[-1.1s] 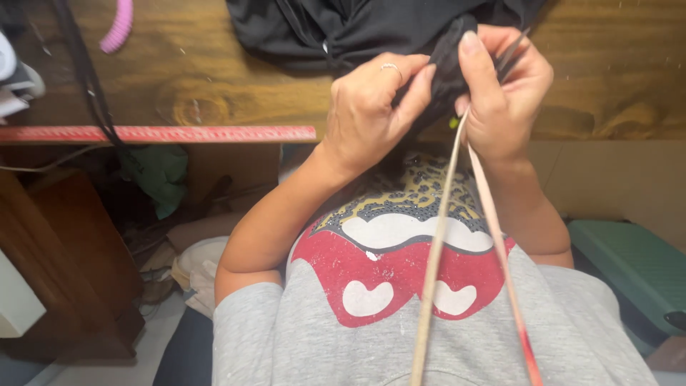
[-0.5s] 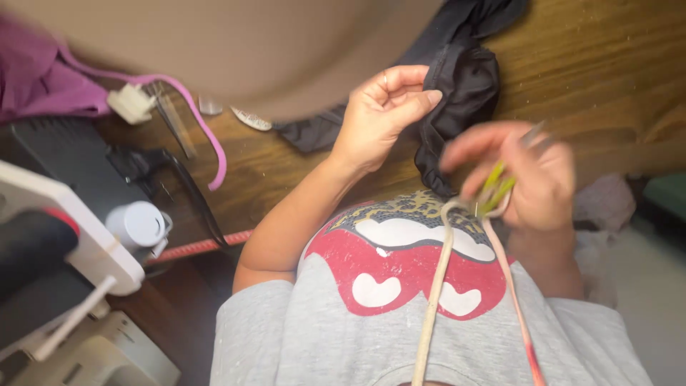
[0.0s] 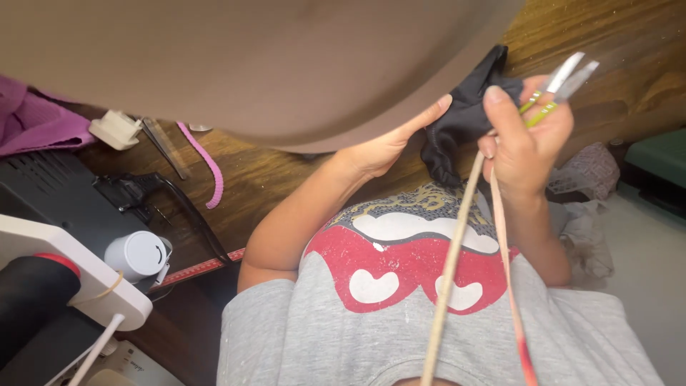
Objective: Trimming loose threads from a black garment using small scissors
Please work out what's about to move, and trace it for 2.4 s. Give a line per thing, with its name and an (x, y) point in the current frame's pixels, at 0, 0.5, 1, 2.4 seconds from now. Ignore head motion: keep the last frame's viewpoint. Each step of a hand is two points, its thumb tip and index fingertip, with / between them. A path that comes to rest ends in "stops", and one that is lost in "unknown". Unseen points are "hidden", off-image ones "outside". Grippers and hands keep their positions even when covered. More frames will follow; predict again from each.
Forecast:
black garment: (463, 109) (423, 69) (407, 74) (406, 72)
small yellow-green thread scissors: (548, 96) (477, 136) stops
left hand: (445, 100)/(452, 78) (452, 102)/(469, 85) (447, 100)/(460, 95) (445, 102)/(459, 101)
right hand: (495, 88)/(520, 103) (466, 137)/(459, 135) (462, 125)/(450, 140) (463, 129)/(443, 144)

